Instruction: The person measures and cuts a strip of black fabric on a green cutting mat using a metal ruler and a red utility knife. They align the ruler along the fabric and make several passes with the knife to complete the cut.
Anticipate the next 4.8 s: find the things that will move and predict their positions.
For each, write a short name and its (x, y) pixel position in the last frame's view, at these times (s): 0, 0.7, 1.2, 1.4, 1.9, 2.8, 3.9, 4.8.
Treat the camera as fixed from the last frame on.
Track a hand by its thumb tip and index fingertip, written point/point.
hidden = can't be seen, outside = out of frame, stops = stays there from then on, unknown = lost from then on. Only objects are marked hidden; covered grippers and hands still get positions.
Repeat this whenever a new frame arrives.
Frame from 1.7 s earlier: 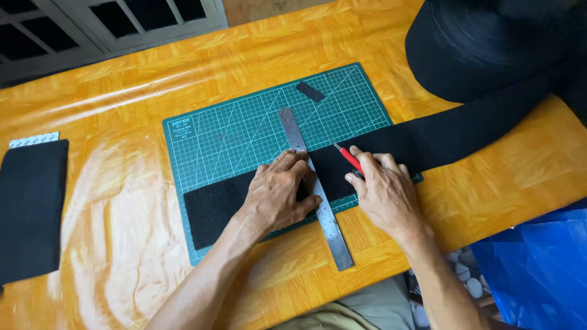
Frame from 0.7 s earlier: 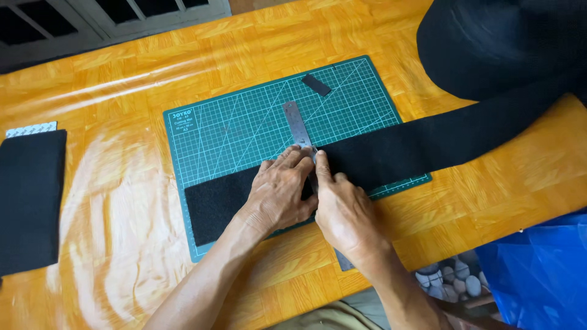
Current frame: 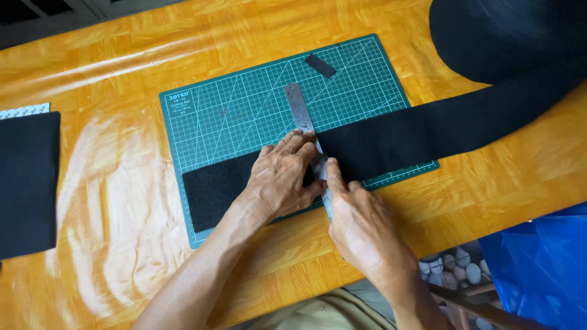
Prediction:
red utility knife: (326, 162) (343, 199) (329, 146) (325, 151) (318, 146) (348, 171) (318, 144) (340, 157)
right hand: (343, 209)/(332, 159) (365, 254)/(349, 200) (329, 170)/(332, 133) (328, 171)/(328, 136) (330, 193)/(325, 143) (350, 220)/(352, 168) (334, 185)/(325, 141) (348, 198)/(345, 147)

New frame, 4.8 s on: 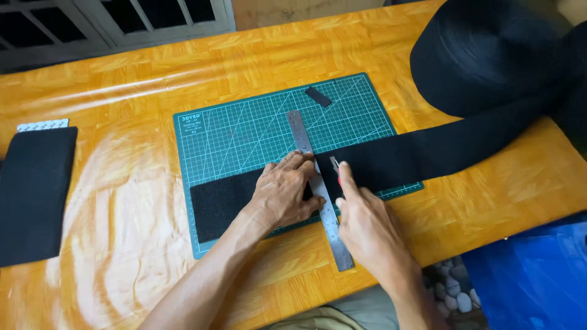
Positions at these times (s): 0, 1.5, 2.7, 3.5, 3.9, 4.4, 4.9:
red utility knife: (338, 174) (354, 216) (324, 178) (368, 177) (364, 171) (333, 169) (319, 164)
right hand: (344, 210)/(342, 165) (355, 246)/(354, 200) (337, 218)/(331, 175) (369, 198)/(374, 181) (370, 184)/(371, 174) (336, 190)/(333, 157) (323, 188)/(324, 158)

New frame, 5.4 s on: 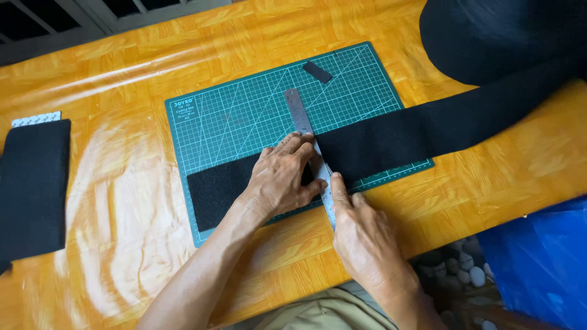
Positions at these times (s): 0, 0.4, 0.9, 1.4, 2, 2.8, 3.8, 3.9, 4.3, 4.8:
red utility knife: (330, 175) (343, 201) (322, 148) (322, 159) (332, 183) (344, 206) (325, 163) (326, 166) (317, 148) (317, 149)
right hand: (347, 217)/(336, 175) (355, 243)/(351, 201) (325, 170)/(326, 139) (331, 188)/(326, 153) (346, 222)/(339, 181) (354, 246)/(350, 204) (332, 192)/(330, 158) (332, 189)/(331, 156) (324, 176)/(322, 140) (326, 174)/(321, 142)

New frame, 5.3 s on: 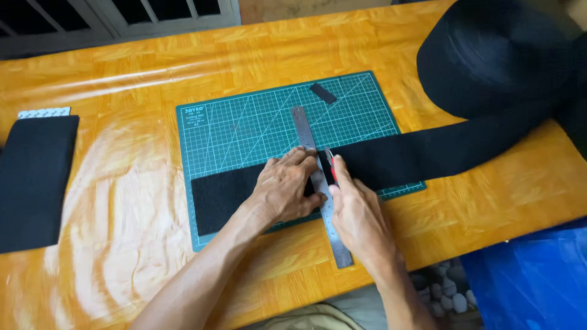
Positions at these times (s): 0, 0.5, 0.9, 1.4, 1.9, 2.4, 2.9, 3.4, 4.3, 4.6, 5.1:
red utility knife: (332, 169) (319, 163) (330, 180) (321, 160) (328, 186) (350, 215) (322, 160) (334, 199) (366, 163) (367, 162) (327, 166)
long black fabric strip: (438, 152) (438, 152) (438, 152) (438, 152) (438, 152) (438, 152) (438, 152) (438, 152) (448, 144) (437, 155) (437, 155)
right hand: (334, 194)/(337, 159) (328, 193)/(326, 159) (338, 218)/(335, 178) (326, 189)/(325, 156) (345, 229)/(335, 188) (363, 258)/(352, 212) (326, 190)/(327, 158) (344, 234)/(339, 198) (373, 180)/(370, 158) (365, 181)/(370, 163) (328, 186)/(329, 157)

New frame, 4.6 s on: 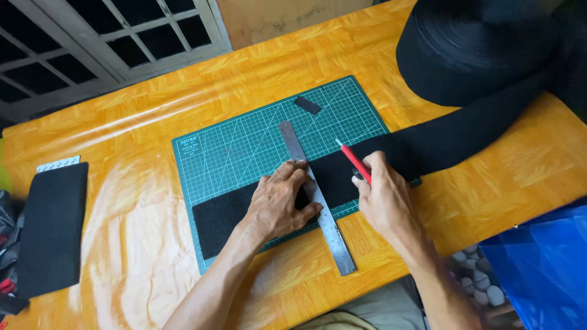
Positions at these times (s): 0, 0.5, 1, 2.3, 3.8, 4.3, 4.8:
red utility knife: (356, 163) (317, 173) (311, 175) (319, 193) (354, 168) (350, 170) (363, 180)
long black fabric strip: (429, 147) (429, 147) (429, 147) (429, 147) (448, 151) (441, 153) (440, 155)
short black fabric piece: (238, 214) (238, 214) (238, 214) (238, 214) (238, 214) (255, 210) (255, 212)
left hand: (318, 209)/(308, 186) (319, 209)/(307, 186) (317, 208)/(306, 183) (317, 208)/(306, 184) (300, 213)/(283, 174) (263, 226)/(235, 183) (249, 212)/(236, 190)
right hand: (357, 182)/(359, 164) (320, 192)/(318, 164) (332, 214)/(319, 175) (338, 233)/(325, 193) (350, 182)/(362, 152) (346, 184)/(360, 163) (311, 216)/(314, 194)

